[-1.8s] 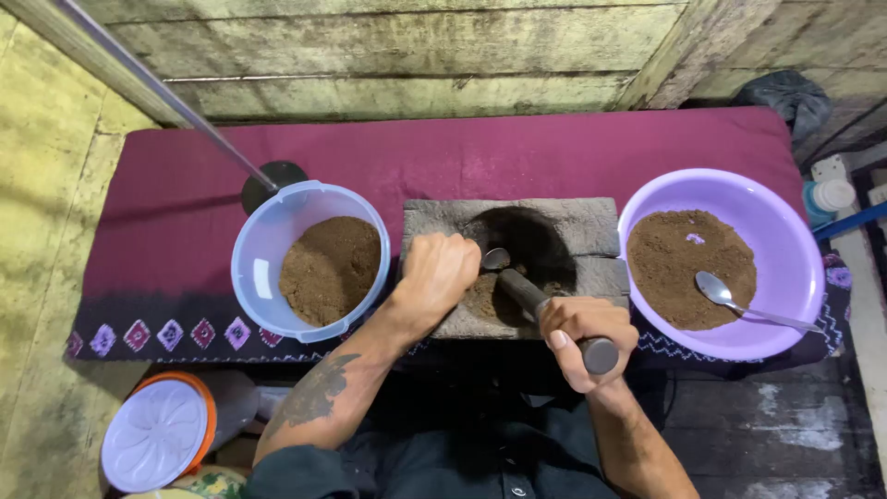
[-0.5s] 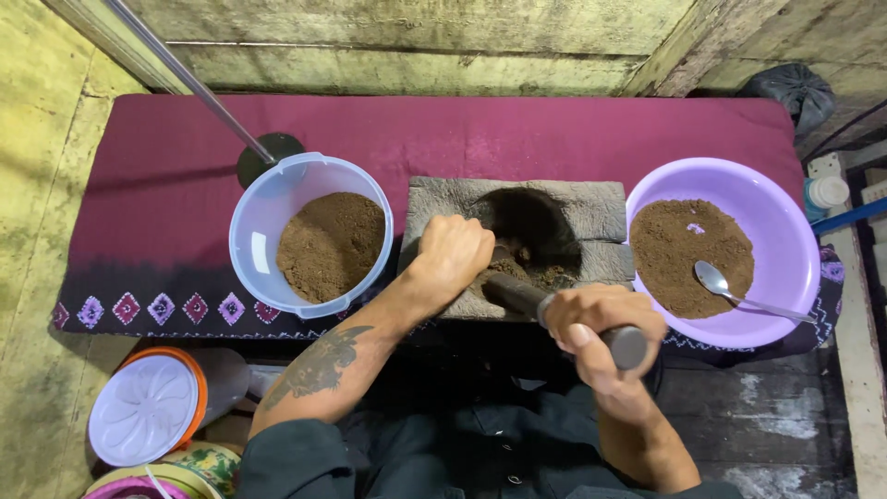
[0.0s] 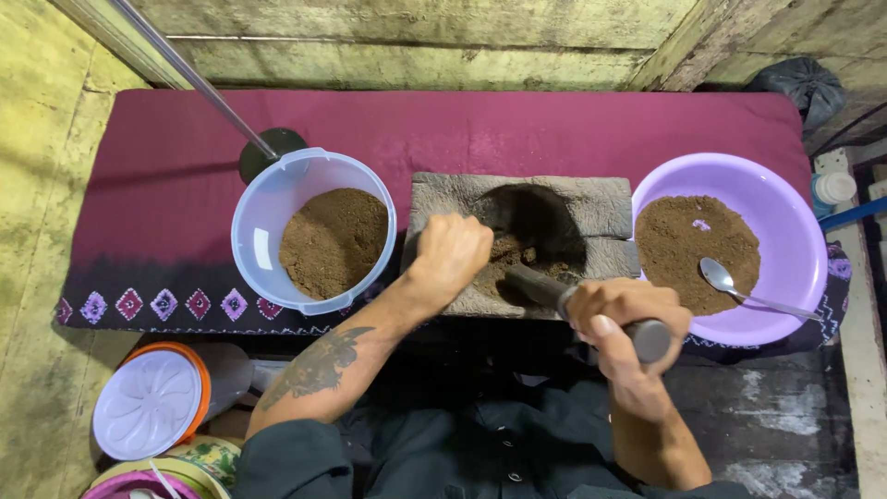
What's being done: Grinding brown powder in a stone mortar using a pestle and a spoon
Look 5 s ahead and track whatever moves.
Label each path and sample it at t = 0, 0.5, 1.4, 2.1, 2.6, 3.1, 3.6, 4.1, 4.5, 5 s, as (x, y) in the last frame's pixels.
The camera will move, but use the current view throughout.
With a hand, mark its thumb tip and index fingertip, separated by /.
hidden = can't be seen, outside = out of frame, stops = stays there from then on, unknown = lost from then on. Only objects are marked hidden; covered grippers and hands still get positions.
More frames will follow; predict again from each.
dark cylindrical pestle: (571, 304) (547, 294) (568, 286) (554, 294) (569, 320) (567, 306) (558, 293) (599, 317) (559, 273) (587, 307)
metal spoon: (487, 238) (486, 229) (483, 229) (473, 236) (484, 263) (475, 233) (473, 248) (491, 249) (462, 249) (492, 254)
left hand: (474, 237)/(472, 253) (463, 225)/(463, 234) (462, 224)/(460, 235) (462, 235)/(445, 240) (482, 262)/(459, 262) (455, 226)/(452, 240) (452, 242)/(448, 252) (475, 239)/(469, 254) (439, 244)/(439, 258) (474, 246)/(469, 260)
right hand: (590, 319)/(598, 345) (544, 313)/(557, 338) (585, 280)/(591, 310) (556, 312)/(565, 341) (581, 345)/(603, 369) (577, 317)/(610, 342) (562, 308)/(575, 335) (640, 344)/(638, 373) (583, 272)/(586, 301) (611, 327)/(629, 359)

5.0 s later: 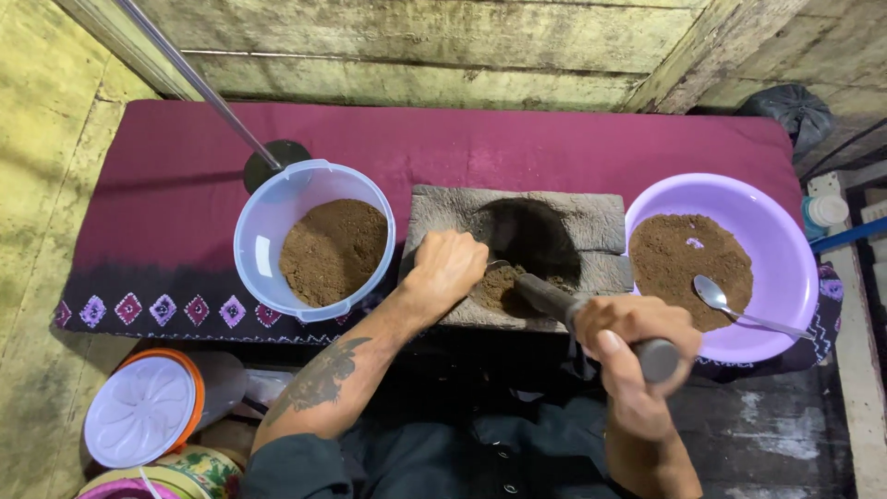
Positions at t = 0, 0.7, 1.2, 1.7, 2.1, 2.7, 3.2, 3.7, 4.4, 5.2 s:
dark cylindrical pestle: (578, 315) (563, 326) (549, 307) (546, 306) (566, 317) (583, 324) (540, 310) (509, 306) (578, 316) (588, 333)
metal spoon: (489, 266) (482, 260) (475, 255) (477, 237) (472, 241) (468, 238) (470, 237) (475, 241) (482, 270) (491, 275)
left hand: (471, 258)/(466, 271) (480, 239)/(478, 252) (458, 260)/(458, 270) (467, 242)/(449, 251) (455, 262)/(439, 274) (455, 259)/(442, 277) (455, 259)/(441, 278) (461, 260)/(449, 274) (472, 262)/(463, 273) (471, 255)/(460, 278)
right hand: (600, 333)/(618, 366) (595, 373)/(603, 397) (553, 328)/(567, 356) (549, 321)/(560, 347) (574, 346)/(602, 372) (632, 344)/(633, 373) (555, 320)/(560, 345) (492, 321)/(519, 342) (588, 337)/(623, 368) (618, 376)/(634, 391)

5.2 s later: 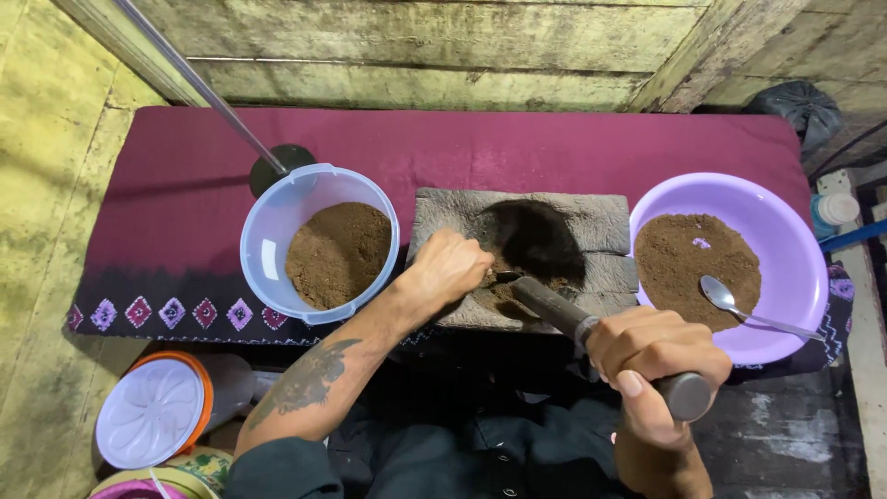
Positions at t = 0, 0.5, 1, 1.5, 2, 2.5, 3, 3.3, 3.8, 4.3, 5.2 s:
dark cylindrical pestle: (589, 331) (553, 312) (514, 303) (564, 315) (575, 318) (581, 306) (608, 314) (604, 307) (573, 303) (525, 304) (512, 270)
metal spoon: (495, 276) (477, 250) (472, 239) (470, 238) (469, 240) (474, 254) (494, 275) (470, 267) (469, 244) stops
left hand: (475, 255)/(464, 278) (456, 267)/(436, 277) (452, 262)/(435, 281) (451, 260)/(435, 278) (451, 263)/(433, 284) (463, 265)/(443, 278) (483, 273)/(469, 276) (461, 262)/(440, 271) (449, 265)/(430, 281) stops
right hand: (619, 374)/(636, 390) (562, 322)/(578, 348) (506, 323)/(528, 346) (580, 342)/(604, 365) (582, 334)/(601, 369) (598, 323)/(602, 344) (645, 345)/(655, 364) (630, 333)/(646, 356) (597, 309)/(606, 337) (516, 316)/(536, 345) (516, 263)/(531, 294)

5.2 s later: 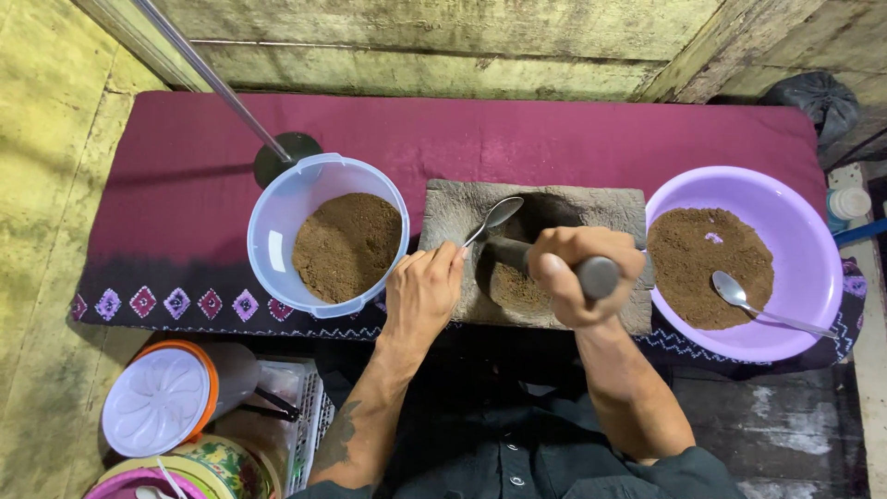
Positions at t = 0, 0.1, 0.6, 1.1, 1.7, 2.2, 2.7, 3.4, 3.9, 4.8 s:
dark cylindrical pestle: (536, 261) (535, 259) (613, 316) (637, 302) (609, 304) (555, 300) (530, 303) (576, 313) (644, 315) (640, 307)
metal spoon: (480, 231) (482, 232) (504, 244) (494, 270) (492, 232) (486, 226) (488, 227) (497, 239) (516, 268) (511, 255)
left hand: (468, 252)/(451, 271) (470, 252)/(452, 270) (495, 245)/(484, 255) (478, 260)/(471, 281) (472, 255)/(461, 267) (468, 253)/(459, 267) (472, 252)/(461, 266) (487, 252)/(472, 264) (492, 262)/(500, 264) (490, 247)/(484, 259)
right hand: (541, 254)/(555, 285) (516, 243)/(535, 275) (652, 341)/(664, 363) (676, 323)/(694, 344) (637, 310)/(647, 343) (563, 296)/(578, 333) (518, 318)/(537, 344) (605, 331)/(619, 355) (689, 358)/(693, 373) (681, 340)/(690, 359)

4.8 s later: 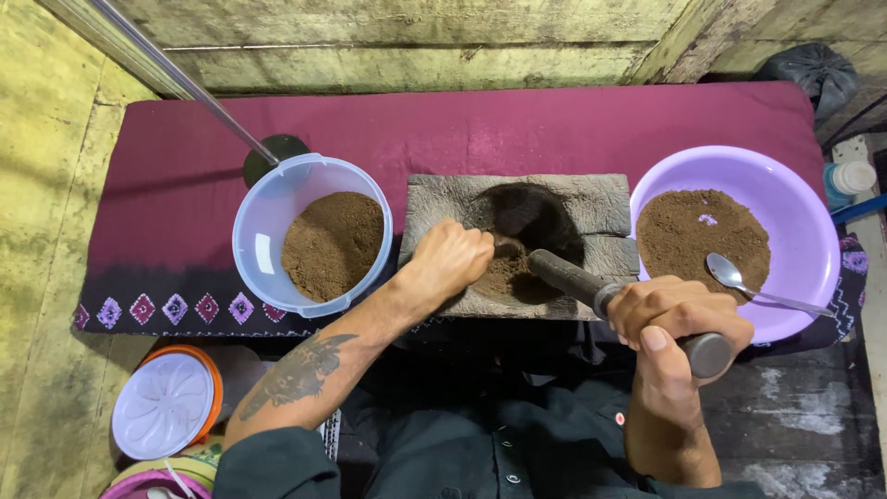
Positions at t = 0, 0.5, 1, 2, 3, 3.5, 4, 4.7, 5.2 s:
dark cylindrical pestle: (607, 299) (549, 288) (537, 299) (550, 312) (549, 313) (498, 309) (513, 314) (530, 306) (539, 323)
metal spoon: (498, 249) (478, 233) (477, 231) (477, 231) (466, 250) (458, 243) (475, 232) (477, 253) (470, 238)
left hand: (476, 243)/(471, 254) (454, 250)/(444, 260) (456, 255)/(452, 266) (457, 238)/(458, 253) (446, 263)/(435, 274) (438, 262)/(431, 271) (463, 233)/(456, 249) (463, 246)/(454, 257) (456, 232)/(451, 248)
right hand: (645, 332)/(660, 350) (553, 305)/(566, 333) (542, 313)/(553, 336) (576, 342)/(593, 359) (563, 329)/(586, 358) (494, 325)/(519, 349) (509, 335)/(540, 357) (529, 323)/(550, 344) (546, 349)/(570, 376)

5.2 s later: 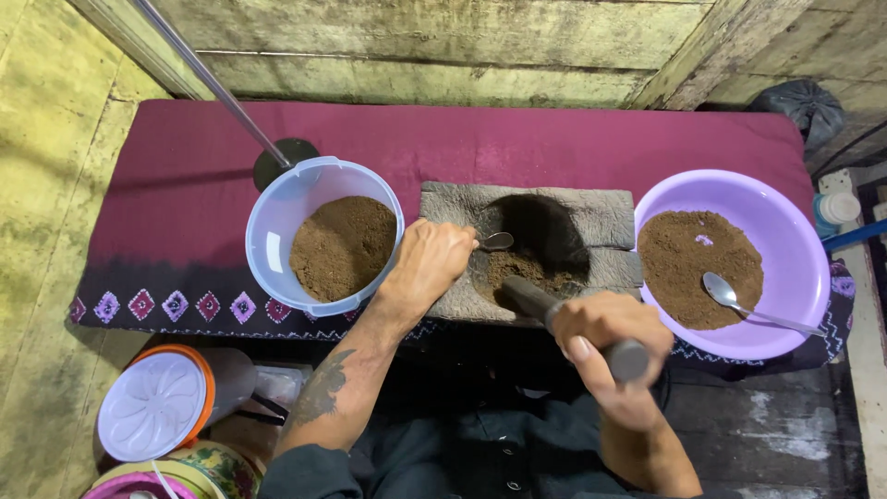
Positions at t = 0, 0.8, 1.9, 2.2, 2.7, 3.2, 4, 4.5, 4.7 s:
dark cylindrical pestle: (557, 317) (549, 307) (603, 312) (556, 296) (579, 298) (571, 317) (556, 312) (556, 313) (545, 297)
metal spoon: (480, 243) (484, 240) (503, 269) (481, 242) (487, 263) (488, 249) (479, 244) stops
left hand: (466, 236)/(461, 252) (465, 234)/(466, 246) (486, 254)/(482, 271) (464, 240)/(460, 257) (484, 263)/(462, 262) (481, 249)/(465, 260) (474, 245)/(458, 258) stops
right hand: (566, 341)/(586, 370) (544, 328)/(564, 354) (623, 345)/(639, 374) (556, 311)/(572, 338) (602, 308)/(622, 341) (584, 334)/(599, 362) (563, 313)/(574, 346) (563, 313)/(576, 347) (539, 293)/(555, 326)

